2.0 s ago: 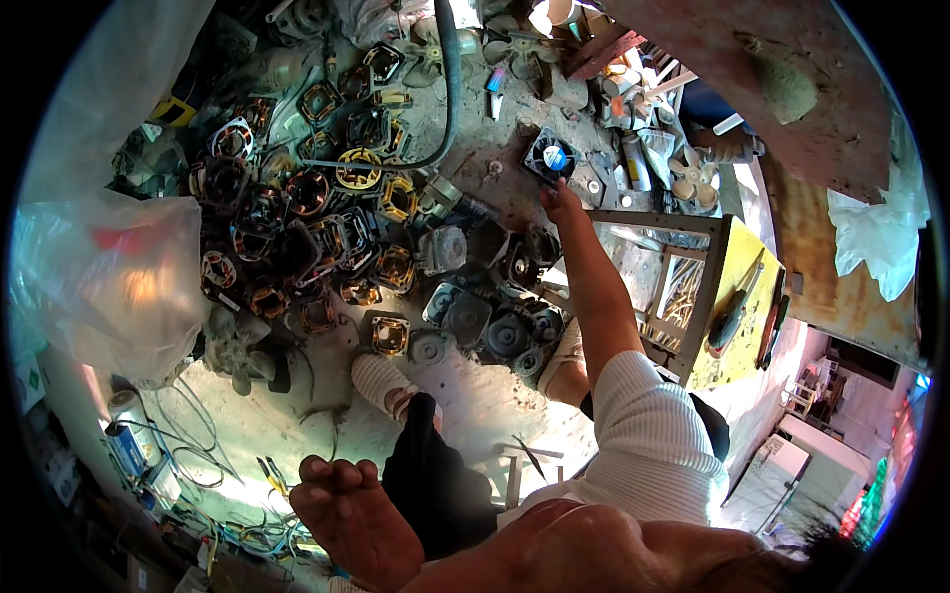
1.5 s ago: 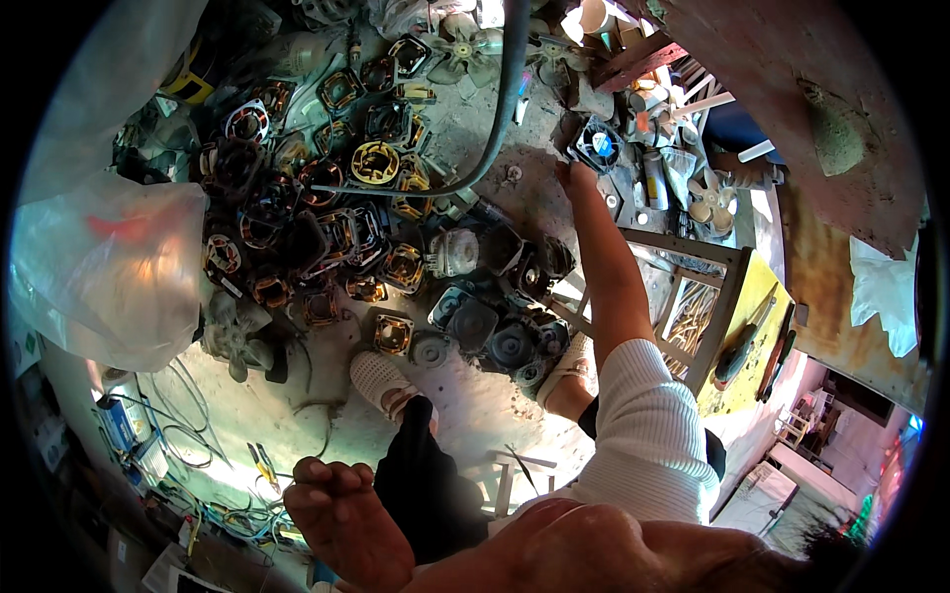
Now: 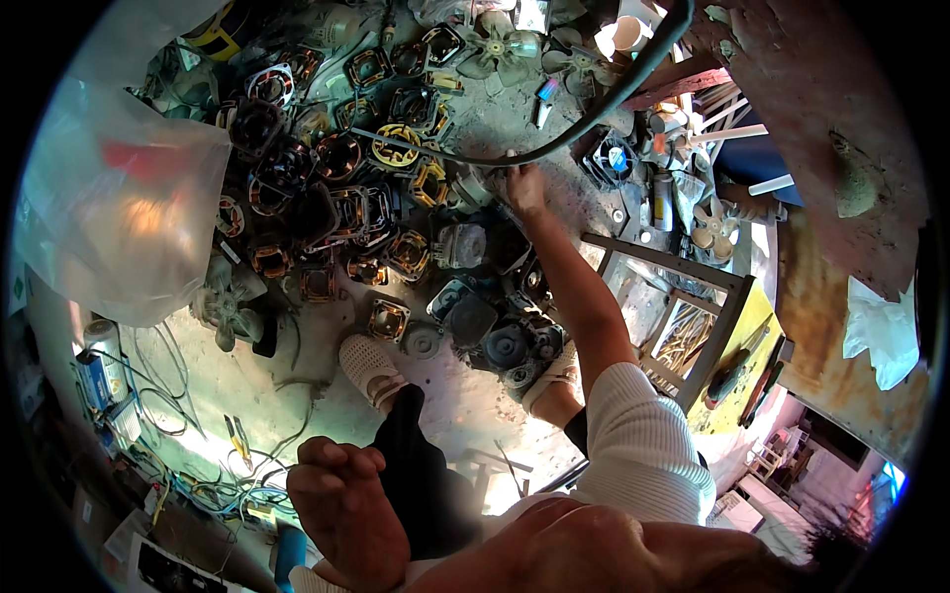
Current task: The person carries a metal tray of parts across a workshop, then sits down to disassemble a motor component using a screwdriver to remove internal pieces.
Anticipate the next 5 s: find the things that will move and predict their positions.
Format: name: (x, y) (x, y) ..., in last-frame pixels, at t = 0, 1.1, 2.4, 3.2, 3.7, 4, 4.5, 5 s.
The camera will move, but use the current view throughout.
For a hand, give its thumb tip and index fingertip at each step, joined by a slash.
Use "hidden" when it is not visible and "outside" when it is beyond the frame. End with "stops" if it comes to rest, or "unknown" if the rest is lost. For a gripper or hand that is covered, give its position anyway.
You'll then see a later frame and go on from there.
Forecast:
silver metal motor housing: (462, 245) (462, 245) (462, 245) (505, 268) (467, 316) stops
left hand: (329, 500)/(324, 475) (333, 426)/(355, 396) (315, 452)/(330, 436) (306, 459)/(313, 428) (309, 465)/(300, 419) (322, 451)/(317, 403) (373, 453)/(391, 394) (362, 460)/(384, 413)
right hand: (512, 155)/(508, 164) (383, 426)/(361, 407) (505, 266)/(531, 232) (501, 277)/(517, 239) (469, 338)/(485, 302) (417, 415)/(409, 393) (483, 439)/(489, 429) (758, 372)/(766, 367)

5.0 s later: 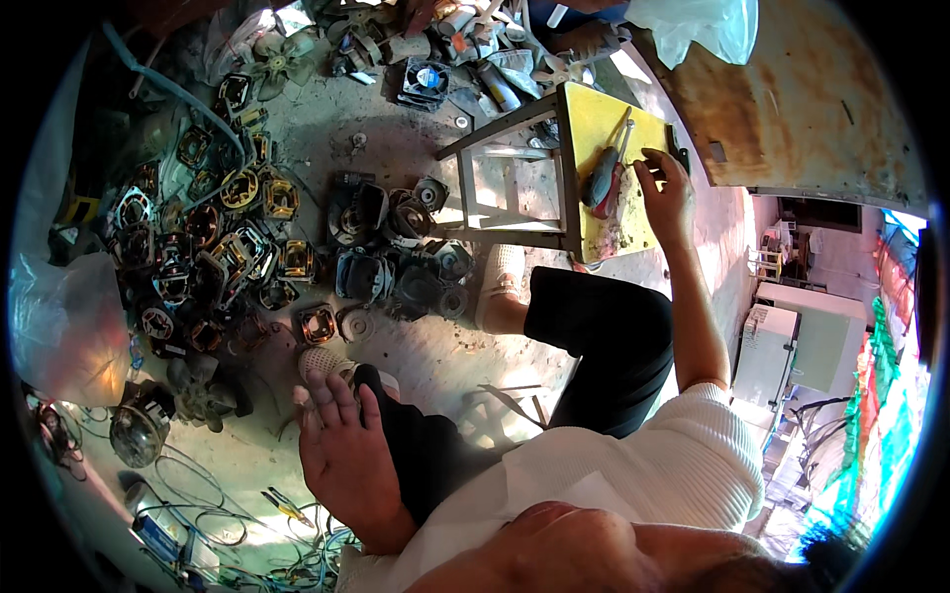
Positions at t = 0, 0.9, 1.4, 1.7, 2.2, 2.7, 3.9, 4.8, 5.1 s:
square black fan frame with copper stator: (355, 209) (357, 222) (332, 204) (358, 246) (470, 216) (487, 215) (438, 240) (374, 213) (357, 212)
long black-handled screwdriver: (607, 163) (607, 163) (607, 163) (607, 163) (607, 163) (607, 163) (612, 139) (571, 169) (560, 179)
left hand: (300, 428)/(295, 380) (281, 470)/(266, 439) (291, 489)/(273, 467) (318, 415)/(289, 362) (371, 259)/(321, 204) (427, 254)/(354, 189) (398, 261)/(339, 217) (289, 285)/(264, 229) (256, 295)/(278, 221)
right hand: (643, 162)/(649, 154) (337, 202)/(326, 200) (361, 199)/(355, 160) (428, 211)/(408, 194) (528, 181)/(502, 157) (576, 169)/(565, 145) (635, 148)/(616, 122) (577, 219)/(551, 180) (572, 226)/(548, 187)

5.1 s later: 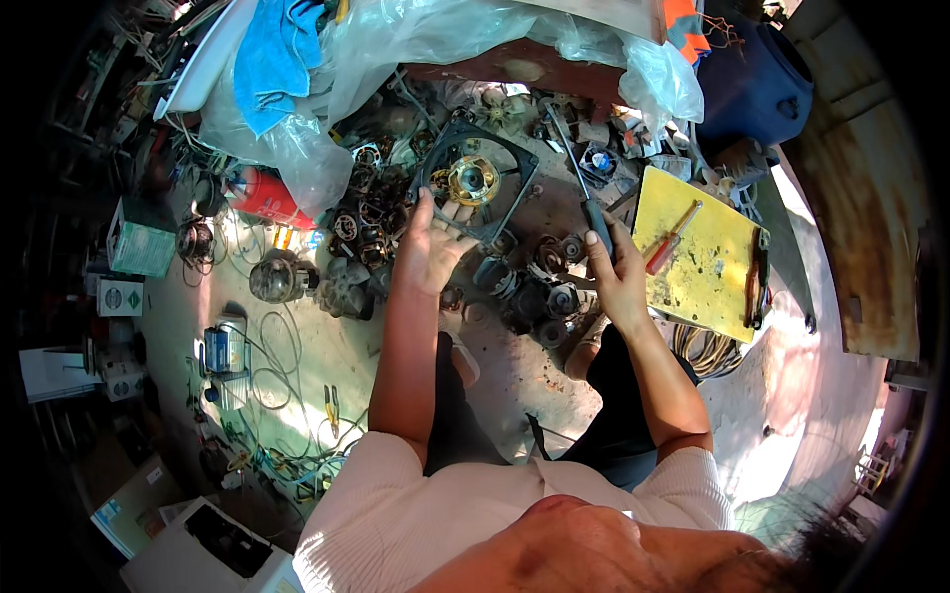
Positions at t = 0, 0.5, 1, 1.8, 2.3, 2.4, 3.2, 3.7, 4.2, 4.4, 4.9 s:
square black fan frame with copper stator: (473, 181) (459, 174) (447, 170) (446, 169) (442, 172) (444, 172) (458, 176) (449, 187) (446, 194) stops
long black-handled screwdriver: (588, 205) (577, 214) (567, 230) (561, 230) (546, 234) (543, 239) (538, 243) (529, 253) (534, 254) (537, 253) (697, 250)
left hand: (419, 189)/(446, 178) (406, 188)/(425, 176) (390, 187)/(418, 167) (384, 187)/(404, 161) (390, 186)/(402, 166) (393, 186)/(401, 165) (415, 187)/(413, 165) (374, 202)/(380, 186) (370, 203)/(390, 186) (374, 201)/(392, 190) (386, 189)/(420, 179)
right hand: (589, 235)/(591, 215) (581, 247)/(585, 221) (575, 259)/(582, 225) (574, 261)/(581, 227) (566, 265)/(568, 233) (564, 267)/(564, 236) (557, 271)/(557, 241) (552, 279)/(549, 248) (555, 281)/(551, 249) (560, 279)/(555, 246) (681, 286)/(701, 261)

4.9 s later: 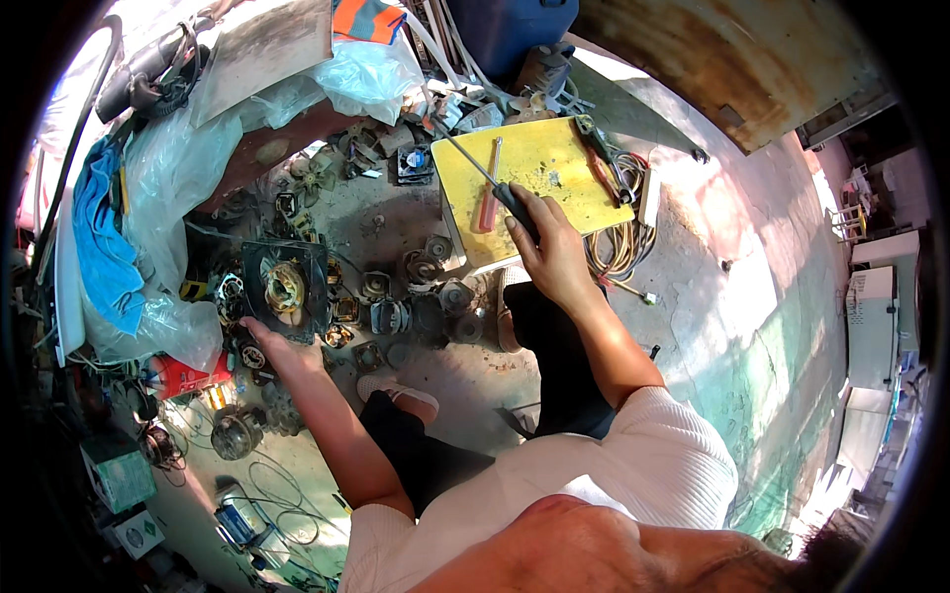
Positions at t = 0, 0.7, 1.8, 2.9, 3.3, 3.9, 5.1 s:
square black fan frame with copper stator: (285, 288) (335, 265) (331, 272) (310, 270) (242, 297) (215, 347) (213, 348)
long black-handled screwdriver: (499, 188) (547, 182) stops
flat gray rectangular sheet: (264, 52) (264, 52) (264, 52) (264, 52) (264, 52) (219, 7) (224, 71)
left hand: (241, 315)/(265, 287) (270, 287)/(307, 257) (268, 293)/(299, 267) (249, 298)/(288, 262) (203, 348)/(222, 293) (194, 388)/(193, 350) (195, 392)/(194, 350)
right hand: (513, 226)/(517, 192) (554, 216)/(564, 191) (555, 204)/(563, 184) (492, 208)/(502, 186) (320, 144)/(300, 120) outside (283, 60)/(270, 55)

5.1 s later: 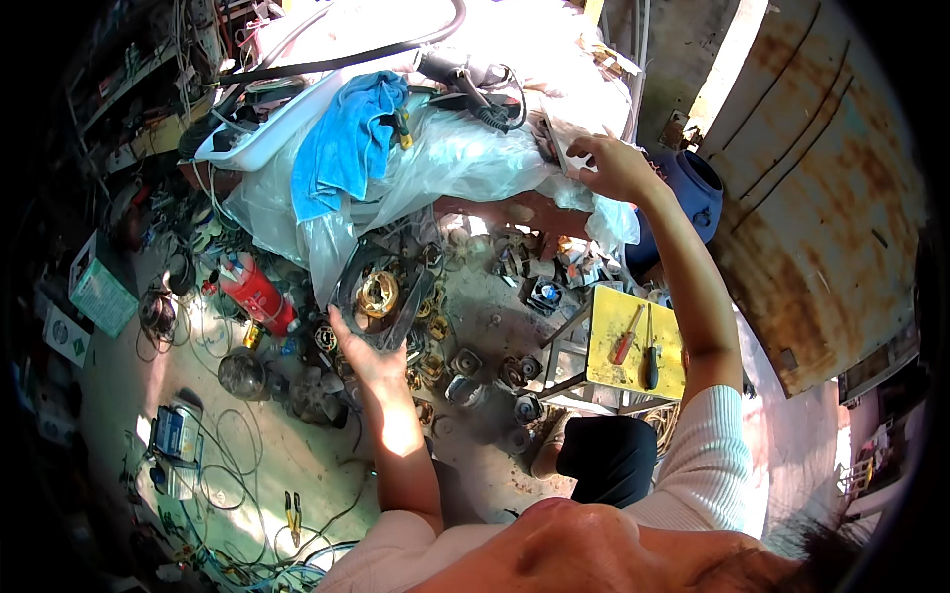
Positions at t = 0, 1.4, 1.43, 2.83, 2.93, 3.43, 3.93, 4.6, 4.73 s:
square black fan frame with copper stator: (377, 294) (500, 312) (502, 312) (505, 338) (502, 339) (511, 341) (505, 347) (511, 338) (511, 338)
flat gray rectangular sheet: (555, 144) (603, 173) (603, 173) hidden hidden hidden hidden hidden hidden
small dark-handled screwdriver: hidden (547, 320) (549, 321) (527, 342) (526, 342) (532, 343) (518, 353) (547, 338) (538, 332)
left hand: (329, 306)/(355, 280) (503, 324)/(487, 293) (505, 325)/(489, 293) (496, 348)/(498, 327) (493, 349)/(495, 331) (499, 353)/(505, 330) (495, 355)/(502, 340) (504, 347)/(507, 328) (505, 345)/(507, 328)
right hand: (584, 170)/(574, 158) (547, 323)/(546, 309) (548, 323)/(547, 309) (533, 353)/(532, 343) (532, 352)/(532, 343) (534, 347)/(518, 352) (529, 371)/(525, 358) (547, 341)/(543, 336) (551, 344)/(546, 333)

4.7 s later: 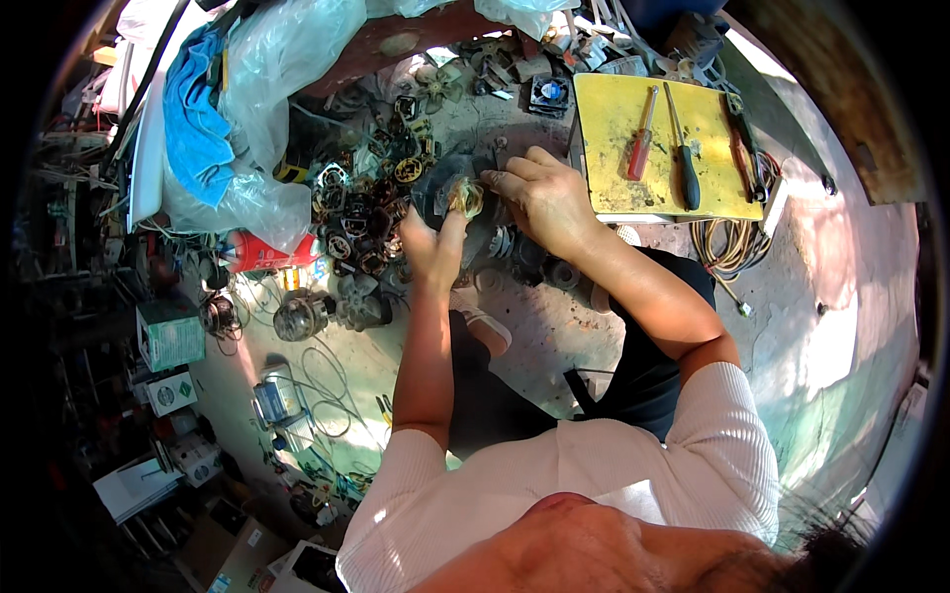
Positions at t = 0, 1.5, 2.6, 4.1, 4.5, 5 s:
square black fan frame with copper stator: (459, 197) (478, 192) (479, 193) (485, 191) (496, 185) (542, 207)
small dark-handled screwdriver: (482, 181) (507, 129) (503, 126) (504, 109) (521, 116) (581, 154)
left hand: (452, 211)/(450, 186) (434, 181)/(464, 164) (436, 182)/(467, 163) (444, 179)/(471, 161) (455, 173)/(480, 157) (498, 183)/(526, 168)
right hand: (508, 189)/(495, 176) (506, 152)/(500, 120) (517, 146)/(500, 116) (511, 150)/(504, 113) (532, 139)/(522, 113) (602, 164)/(592, 136)

